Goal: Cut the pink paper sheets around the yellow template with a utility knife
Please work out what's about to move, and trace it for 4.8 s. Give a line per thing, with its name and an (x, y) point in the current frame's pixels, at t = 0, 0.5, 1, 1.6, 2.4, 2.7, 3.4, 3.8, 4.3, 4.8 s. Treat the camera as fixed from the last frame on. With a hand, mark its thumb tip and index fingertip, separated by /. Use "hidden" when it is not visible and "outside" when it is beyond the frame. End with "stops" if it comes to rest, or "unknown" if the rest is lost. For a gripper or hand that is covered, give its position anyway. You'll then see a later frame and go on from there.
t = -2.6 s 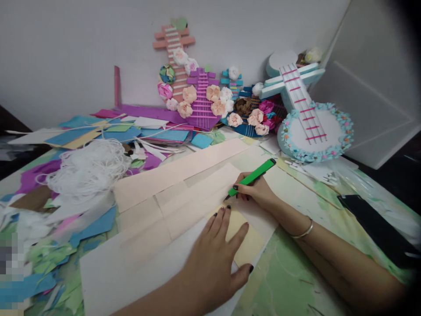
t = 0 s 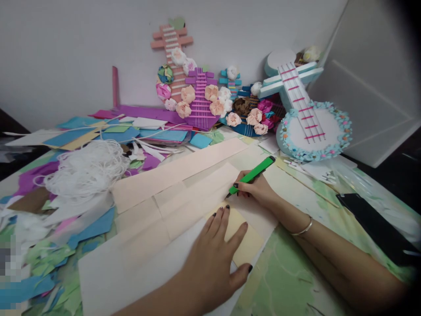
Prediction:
yellow square template: (237, 237) (238, 237) (238, 238) (237, 238) (236, 239) (249, 286) (256, 291) (273, 297) stops
right hand: (233, 184)/(238, 187) (233, 184)/(238, 187) (234, 184)/(239, 187) (235, 183)/(240, 187) (237, 176)/(240, 181) (239, 173)/(240, 179) stops

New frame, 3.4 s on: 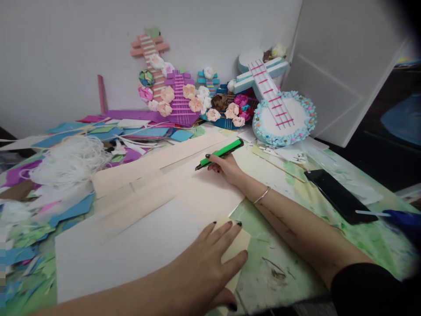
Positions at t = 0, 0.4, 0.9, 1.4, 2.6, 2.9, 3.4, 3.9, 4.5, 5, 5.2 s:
green utility knife: (221, 154) (223, 153) (222, 152) (222, 152) (228, 146) (229, 146) (231, 145) (264, 134) (260, 189) (246, 201) (246, 200)
yellow square template: (227, 259) (236, 257) stops
left hand: (232, 308)/(247, 252) (233, 241)/(253, 239) (183, 217)/(202, 216) (189, 203)/(202, 197) (199, 218)/(209, 211) (198, 218)/(210, 211) (202, 215)/(211, 210) (205, 215)/(214, 211) (199, 204)/(210, 203) stops
right hand: (206, 155)/(208, 162) (208, 154)/(210, 159) (207, 154)/(209, 160) (207, 154)/(209, 160) (212, 145)/(212, 153) (213, 145)/(213, 153) (215, 142)/(216, 148) (237, 135)/(242, 133) (249, 194)/(244, 186) (234, 209)/(230, 195) (234, 201)/(227, 195)

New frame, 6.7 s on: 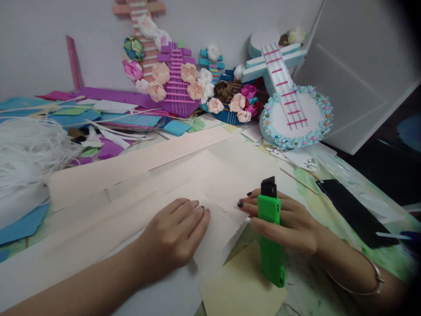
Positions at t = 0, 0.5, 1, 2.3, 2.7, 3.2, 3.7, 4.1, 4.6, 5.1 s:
green utility knife: (271, 235) (275, 235) (273, 234) (265, 242) (262, 239) (262, 236) (258, 225) (259, 222) (248, 220) (248, 220)
left hand: (201, 224)/(210, 216) (199, 218)/(207, 210) (196, 214)/(204, 209) (208, 252)/(226, 244) (206, 246)/(223, 237) (200, 246)/(215, 223) (193, 239)/(209, 221) (190, 239)/(207, 221) (188, 222)/(211, 213) (184, 220)/(210, 207)
right hand: (258, 225)/(254, 230) (259, 225)/(254, 228) (259, 227)/(253, 228) (245, 230)/(245, 233) (249, 229)/(243, 228) (246, 232)/(240, 225) (245, 224)/(232, 211) (245, 225)/(234, 213) (241, 231)/(230, 210) (242, 233)/(229, 210)

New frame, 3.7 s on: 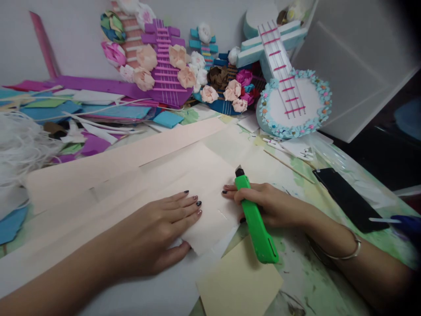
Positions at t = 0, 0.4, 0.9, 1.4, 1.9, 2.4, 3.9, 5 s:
green utility knife: (255, 217) (255, 214) (245, 213) (245, 212) (246, 210) (246, 209) (249, 207) (249, 207)
large pale pink paper sheet: (136, 188) (137, 186) (137, 186) (137, 185) (135, 184) (137, 184) (133, 171) (130, 170)
left hand: (188, 236)/(205, 216) (185, 235)/(203, 217) (183, 219)/(206, 208) (178, 217)/(204, 203) (172, 211)/(197, 197) (168, 212)/(196, 202) (173, 188)/(177, 176) (175, 184)/(176, 175)
right hand: (242, 217)/(229, 205) (242, 218)/(230, 206) (238, 224)/(226, 204) (239, 225)/(225, 203) (240, 224)/(227, 200) (239, 224)/(225, 198) (241, 219)/(231, 197) (242, 219)/(229, 196)

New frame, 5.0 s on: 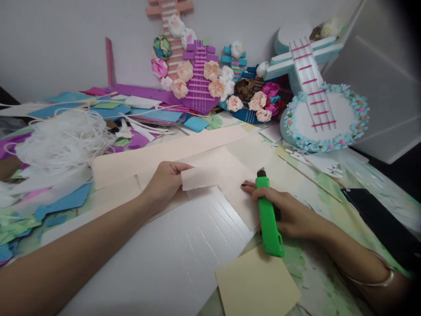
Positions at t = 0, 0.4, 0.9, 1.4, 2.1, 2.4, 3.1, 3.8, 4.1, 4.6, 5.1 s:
green utility knife: (269, 214) (269, 214) (268, 215) (270, 211) (259, 259) (254, 261) (252, 260) (251, 260) (248, 258) (250, 248) (252, 239)
large pale pink paper sheet: (170, 164) (170, 164) (174, 174) (169, 176) (163, 172) (162, 173) (159, 175) (153, 179) (141, 180) (134, 190) (133, 188)
left hand: (204, 181)/(204, 173) (201, 178)/(201, 173) (180, 159)/(182, 159) (190, 146)/(188, 139) (192, 142)/(189, 142) unknown
right hand: (260, 225)/(250, 200) (260, 225)/(249, 200) (259, 225)/(252, 203) (260, 223)/(254, 199) (245, 243)/(228, 231) (240, 250)/(227, 245) (237, 242)/(218, 230) (238, 244)/(223, 239) (237, 240)/(228, 238) unknown

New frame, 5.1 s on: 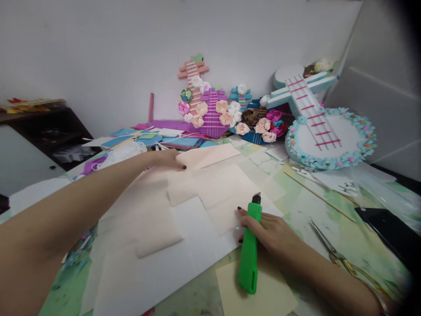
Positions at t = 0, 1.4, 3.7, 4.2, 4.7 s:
green utility knife: (251, 244) hidden (256, 244) (265, 246) (289, 226)
yellow square template: (255, 290) (255, 290) (255, 290) (254, 289) (254, 252)
large pale pink paper sheet: (159, 197) (162, 195) (166, 190) stops
left hand: (183, 166)/(183, 162) (151, 207)/(157, 206) (128, 191)/(129, 187) (238, 302)/(241, 288) unknown

